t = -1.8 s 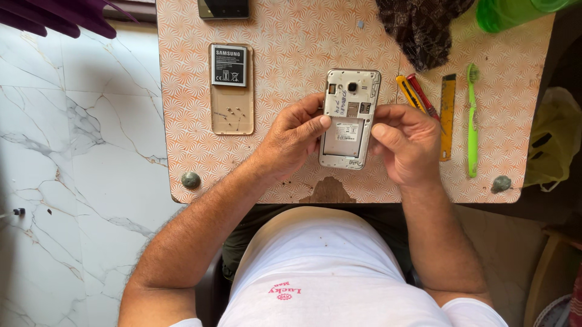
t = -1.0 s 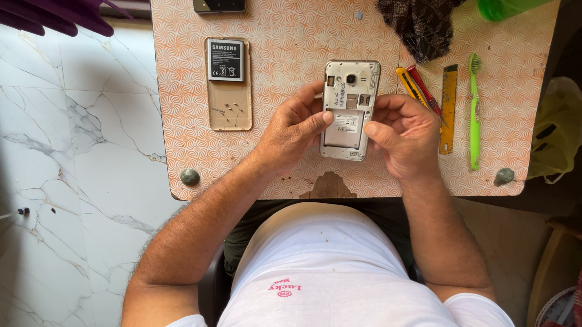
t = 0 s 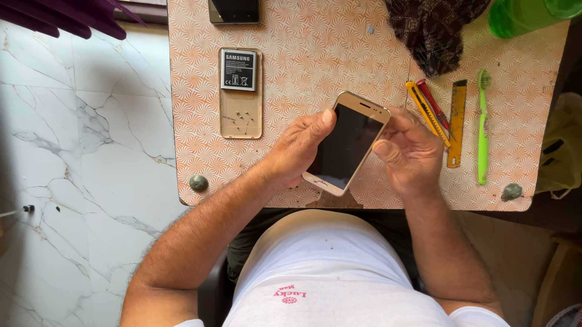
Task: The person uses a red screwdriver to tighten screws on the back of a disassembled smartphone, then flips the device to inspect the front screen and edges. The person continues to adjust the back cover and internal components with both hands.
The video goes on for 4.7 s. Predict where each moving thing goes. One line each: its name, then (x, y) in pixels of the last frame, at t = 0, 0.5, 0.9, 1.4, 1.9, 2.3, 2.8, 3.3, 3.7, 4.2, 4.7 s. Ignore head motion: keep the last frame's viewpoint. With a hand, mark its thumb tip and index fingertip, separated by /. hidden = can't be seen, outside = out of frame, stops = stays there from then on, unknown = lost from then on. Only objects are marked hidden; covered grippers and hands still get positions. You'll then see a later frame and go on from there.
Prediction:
left hand: (326, 115)/(353, 131) (322, 121)/(352, 120) (322, 120)/(349, 118) (323, 127)/(350, 116) (323, 128)/(351, 114) (323, 130)/(351, 117) (321, 129)/(348, 114) (319, 128)/(348, 113) (319, 129)/(346, 117) (319, 130)/(347, 115) (326, 144)/(350, 116)
right hand: (379, 148)/(384, 114) (378, 145)/(378, 120) (381, 142)/(379, 117) (377, 144)/(376, 120) (381, 137)/(376, 117) (382, 134)/(376, 115) (375, 150)/(375, 111) (371, 158)/(371, 105) (375, 155)/(372, 107) (375, 154)/(373, 106) (368, 159)/(372, 109)

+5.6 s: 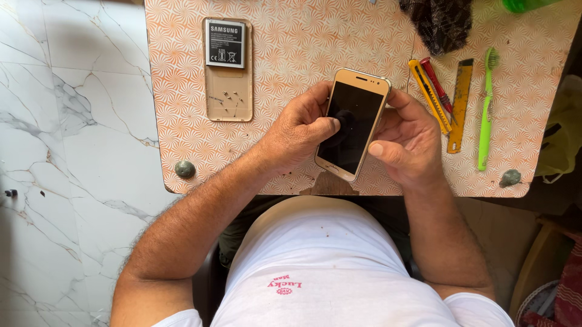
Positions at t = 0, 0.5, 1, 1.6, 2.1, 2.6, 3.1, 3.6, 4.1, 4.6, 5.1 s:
gold smartphone with back cover removed: (353, 124) (361, 120) (362, 119) (353, 106) (356, 109) (357, 114) (357, 115) (358, 117) (357, 124) (358, 128) (357, 131)
left hand: (333, 127)/(354, 92) (339, 123)/(352, 94) (339, 124)/(352, 94) (339, 112)/(342, 78) (339, 115)/(343, 82) (336, 116)/(344, 83) (338, 116)/(346, 82) (337, 119)/(346, 86) (341, 122)/(353, 86) (340, 126)/(356, 93) (347, 126)/(340, 66)
right hand: (374, 145)/(374, 88) (390, 134)/(385, 83) (391, 134)/(386, 84) (366, 147)/(407, 70) (389, 133)/(391, 85) (388, 137)/(393, 89) (387, 138)/(393, 89) (382, 145)/(399, 80) (375, 155)/(400, 88) (372, 162)/(398, 91) (371, 166)/(395, 92)

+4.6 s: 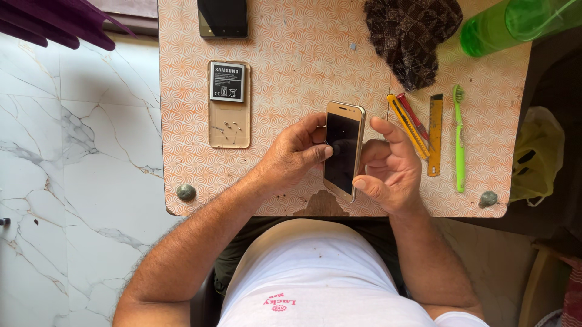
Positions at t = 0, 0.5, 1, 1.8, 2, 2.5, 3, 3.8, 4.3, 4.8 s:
gold smartphone with back cover removed: (344, 151) (343, 153) (331, 152) (337, 160) (349, 164) (352, 167) (351, 169) (350, 159) (350, 158) (350, 152)
left hand: (329, 150)/(341, 121) (334, 149)/(326, 98) (339, 161)/(322, 98) (340, 165)/(318, 105) (332, 152)/(330, 121) (334, 148)/(330, 132) (332, 149)/(325, 133) (328, 147)/(317, 133) (329, 147)/(318, 131) (328, 140)/(321, 125)
right hand: (358, 180)/(375, 119) (357, 184)/(373, 119) (337, 185)/(340, 134) (347, 188)/(342, 121) (367, 193)/(344, 133) (378, 193)/(339, 139) (371, 192)/(337, 134) (373, 175)/(338, 131) (371, 172)/(338, 130) (371, 168)/(337, 128)

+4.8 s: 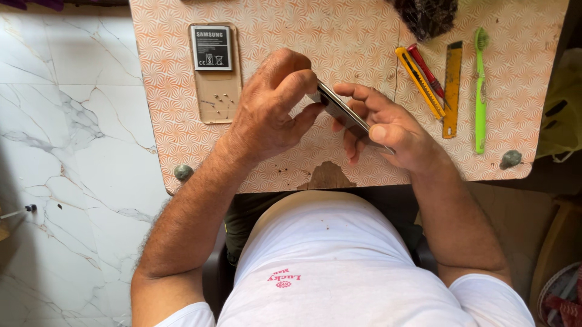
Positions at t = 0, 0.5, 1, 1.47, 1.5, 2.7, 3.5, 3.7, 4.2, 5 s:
gold smartphone with back cover removed: (352, 115) (351, 116) (351, 120) (349, 116) (349, 116) (346, 100) (354, 105) (353, 106) (351, 106) (356, 105)
left hand: (327, 103)/(316, 87) (326, 102)/(314, 83) (328, 114)/(317, 86) (328, 106)/(316, 86) (327, 105)/(316, 86) (325, 117)/(327, 83) (324, 104)/(320, 101) (323, 108)/(320, 103) (325, 108)/(325, 103) (328, 102)/(338, 68)
right hand: (375, 131)/(338, 89) (370, 132)/(335, 92) (372, 134)/(337, 91) (373, 134)/(334, 91) (372, 134)/(334, 91) (328, 139)/(366, 79) (342, 141)/(371, 79) (340, 142)/(368, 79) (341, 139)/(365, 82) (332, 145)/(376, 89)

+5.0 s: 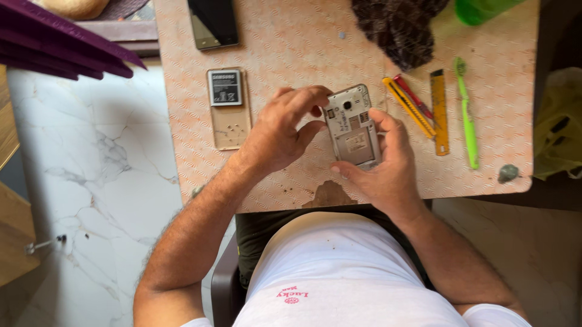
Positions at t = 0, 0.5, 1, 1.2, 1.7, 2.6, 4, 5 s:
gold smartphone with back cover removed: (352, 128) (326, 135) (328, 133) (331, 135) (335, 134) stops
yellow utility knife: (409, 107) (409, 107) (410, 118) (412, 117) (388, 123) (422, 94) (365, 135) (369, 127)
left hand: (327, 126)/(332, 96) (323, 129)/(322, 108) (324, 133)/(324, 104) (325, 133)/(327, 106) stops
right hand: (333, 165)/(369, 113) (401, 118)/(407, 110) (406, 121)/(409, 110) (410, 115)/(414, 109) (390, 121)/(377, 114) (411, 125)/(417, 97) (363, 133)/(366, 123) (370, 124)/(370, 119)

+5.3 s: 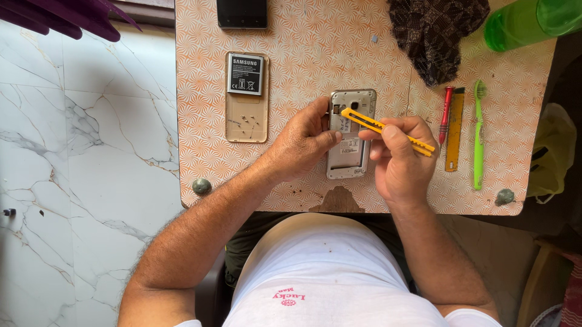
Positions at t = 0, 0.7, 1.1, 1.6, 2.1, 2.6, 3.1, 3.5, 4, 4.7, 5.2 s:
gold smartphone with back cover removed: (351, 134) (348, 131) (348, 121) (362, 123) (363, 141) stops
yellow utility knife: (388, 132) (414, 132) (415, 118) stops
left hand: (339, 136)/(347, 106) (337, 132)/(340, 99) (339, 126)/(337, 92) (351, 137)/(334, 85) (347, 136)/(342, 104) (349, 137)/(343, 107) (345, 139)/(341, 107) (345, 137)/(339, 112) (347, 139)/(342, 110) (349, 140)/(341, 104) (355, 145)/(343, 111)
right hand: (391, 129)/(388, 125) (401, 134)/(407, 128) (385, 146)/(421, 115) (366, 168)/(365, 106) (394, 170)/(352, 126) (393, 172)/(353, 129) (393, 171)/(352, 132) (395, 167)/(356, 130) stops

